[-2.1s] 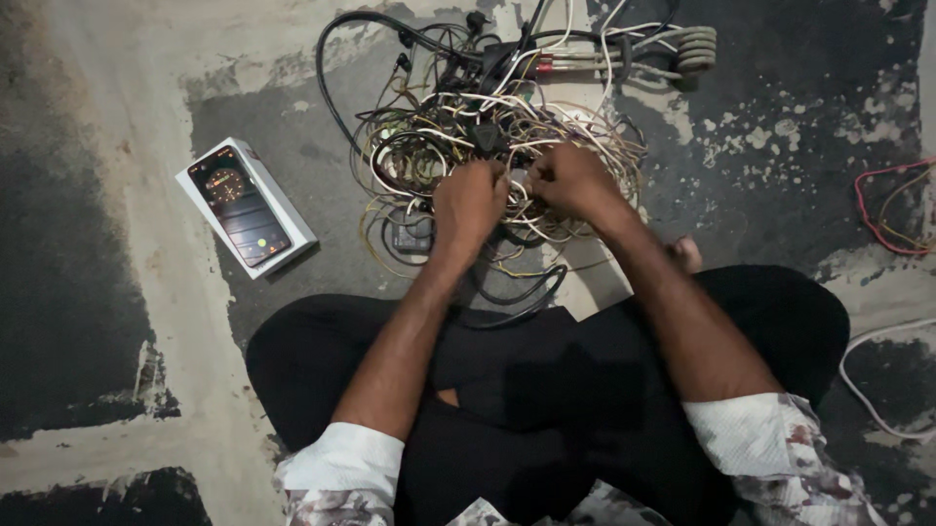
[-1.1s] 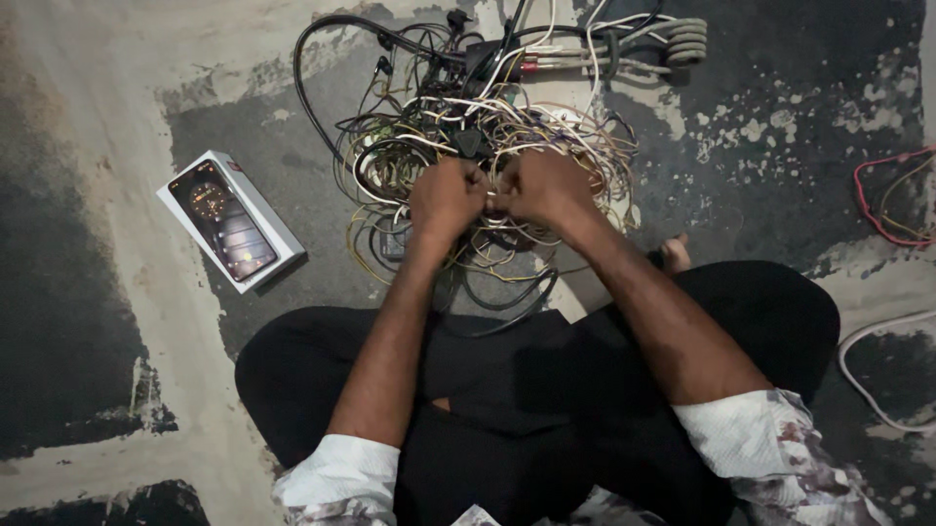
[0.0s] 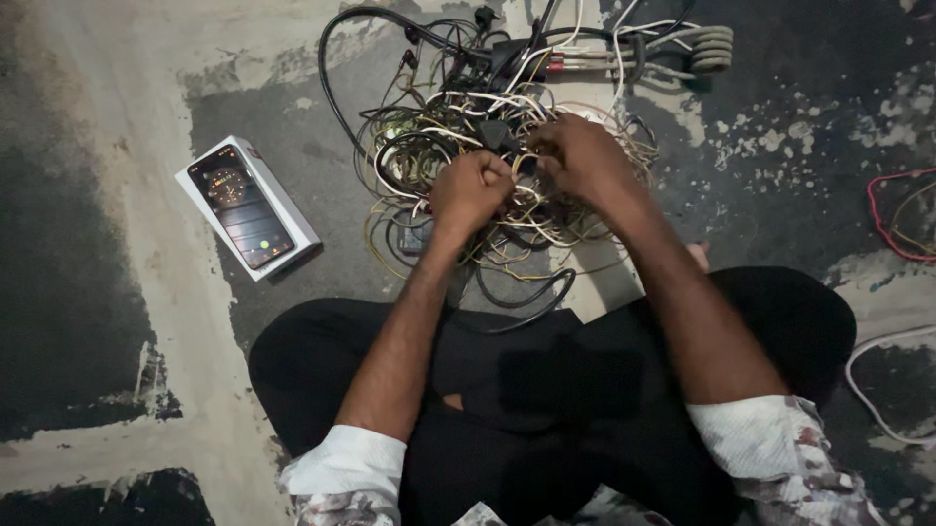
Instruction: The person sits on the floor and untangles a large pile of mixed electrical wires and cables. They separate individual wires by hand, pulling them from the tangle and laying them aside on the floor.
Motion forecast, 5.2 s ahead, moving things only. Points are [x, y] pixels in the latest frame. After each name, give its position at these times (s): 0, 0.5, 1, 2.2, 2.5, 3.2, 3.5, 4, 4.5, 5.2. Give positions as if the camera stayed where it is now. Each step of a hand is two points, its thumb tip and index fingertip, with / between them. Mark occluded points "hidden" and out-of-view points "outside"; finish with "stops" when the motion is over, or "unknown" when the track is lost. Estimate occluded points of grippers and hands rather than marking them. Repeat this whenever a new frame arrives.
left hand: [511, 180]/[505, 177] [505, 170]/[501, 165] [503, 172]/[503, 165] [494, 160]/[484, 155] [516, 169]/[517, 156] [515, 171]/[514, 163] [508, 173]/[507, 169] [525, 175]/[518, 159] [504, 158]/[522, 131] [525, 160]/[521, 143]
right hand: [540, 164]/[533, 143] [547, 169]/[549, 168] [549, 143]/[545, 137] [538, 133]/[566, 131] [541, 132]/[560, 125] [547, 127]/[553, 117] [554, 121]/[555, 119] [580, 114]/[578, 108] [546, 169]/[538, 161] [555, 149]/[562, 127]

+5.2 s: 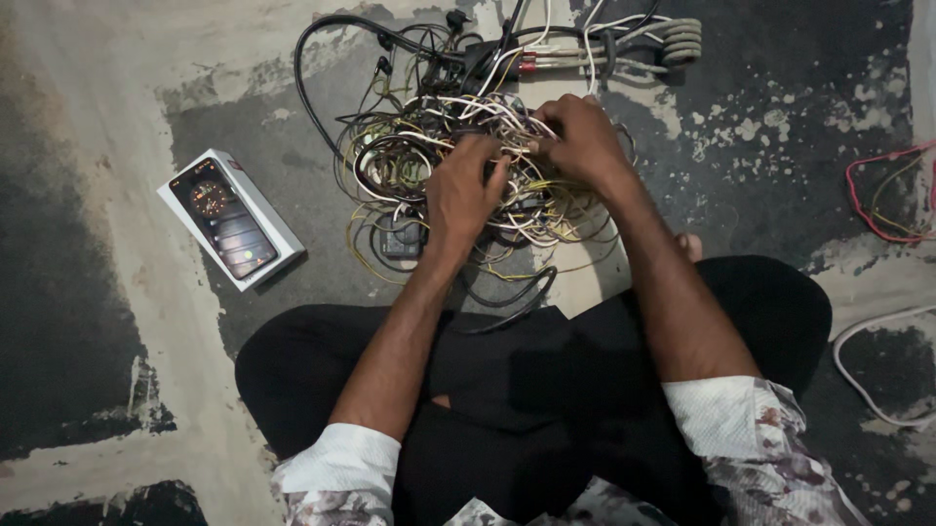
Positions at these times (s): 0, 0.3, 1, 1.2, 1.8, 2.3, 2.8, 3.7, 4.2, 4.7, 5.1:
small green circuit board: hidden hidden hidden hidden hidden hidden hidden hidden [505, 128] [509, 125] [522, 120]
left hand: [503, 161]/[498, 144] [519, 170]/[506, 143] [511, 145]/[507, 137] [510, 144]/[508, 136] [509, 143]/[505, 136] [516, 147]/[498, 138] [500, 155]/[500, 98] [495, 167]/[491, 148] [479, 162]/[490, 151] [477, 158]/[490, 150] [480, 153]/[492, 143]
right hand: [534, 149]/[541, 128] [533, 145]/[540, 132] [546, 132]/[544, 118] [537, 128]/[540, 116] [555, 129]/[533, 130] [530, 138]/[530, 138] [529, 136]/[536, 143] [546, 138]/[537, 110] [528, 146]/[516, 138] [536, 137]/[527, 121] [546, 125]/[542, 108]

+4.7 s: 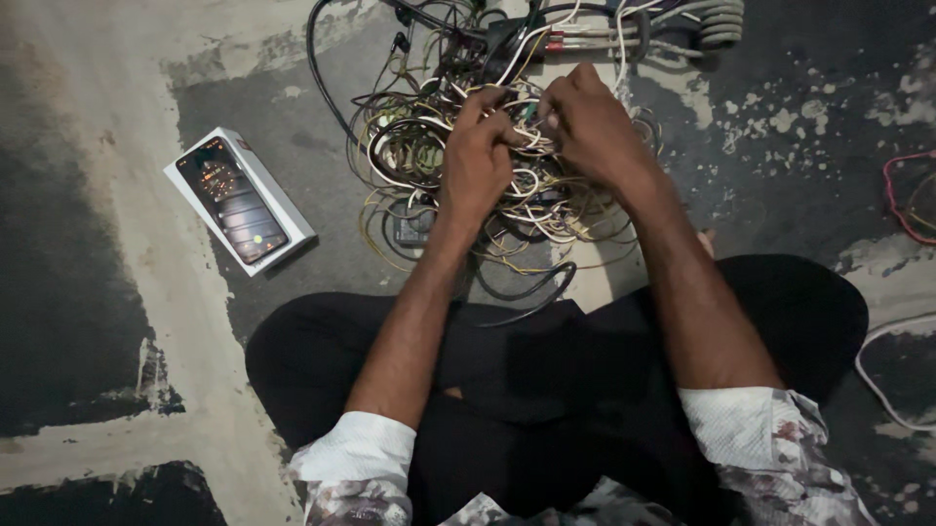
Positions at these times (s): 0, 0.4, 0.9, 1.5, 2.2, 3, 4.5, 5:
small green circuit board: [529, 111] [543, 106] [543, 111] [566, 111] [553, 101] [526, 112] [525, 115] [535, 126]
left hand: [494, 145]/[509, 137] [498, 140]/[511, 130] [485, 131]/[498, 96] [468, 125]/[484, 120] [507, 144]/[523, 110] [524, 127]/[513, 114] [519, 129]/[518, 112] [524, 136]/[519, 127]
right hand: [557, 124]/[548, 107] [567, 112]/[565, 94] [547, 127]/[551, 114] [543, 119]/[560, 117] [571, 126]/[560, 107] [550, 120]/[537, 107] [539, 119]/[544, 98] [551, 108]/[556, 106]

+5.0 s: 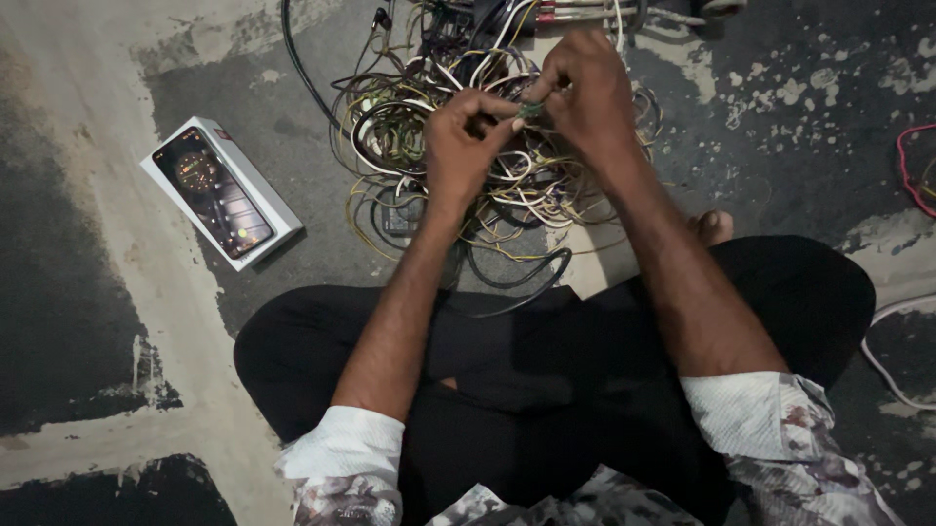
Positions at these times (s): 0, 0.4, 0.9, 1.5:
right hand: [546, 91]/[551, 89] [552, 92]/[561, 109] [538, 102]/[535, 99] [537, 109]/[530, 106]

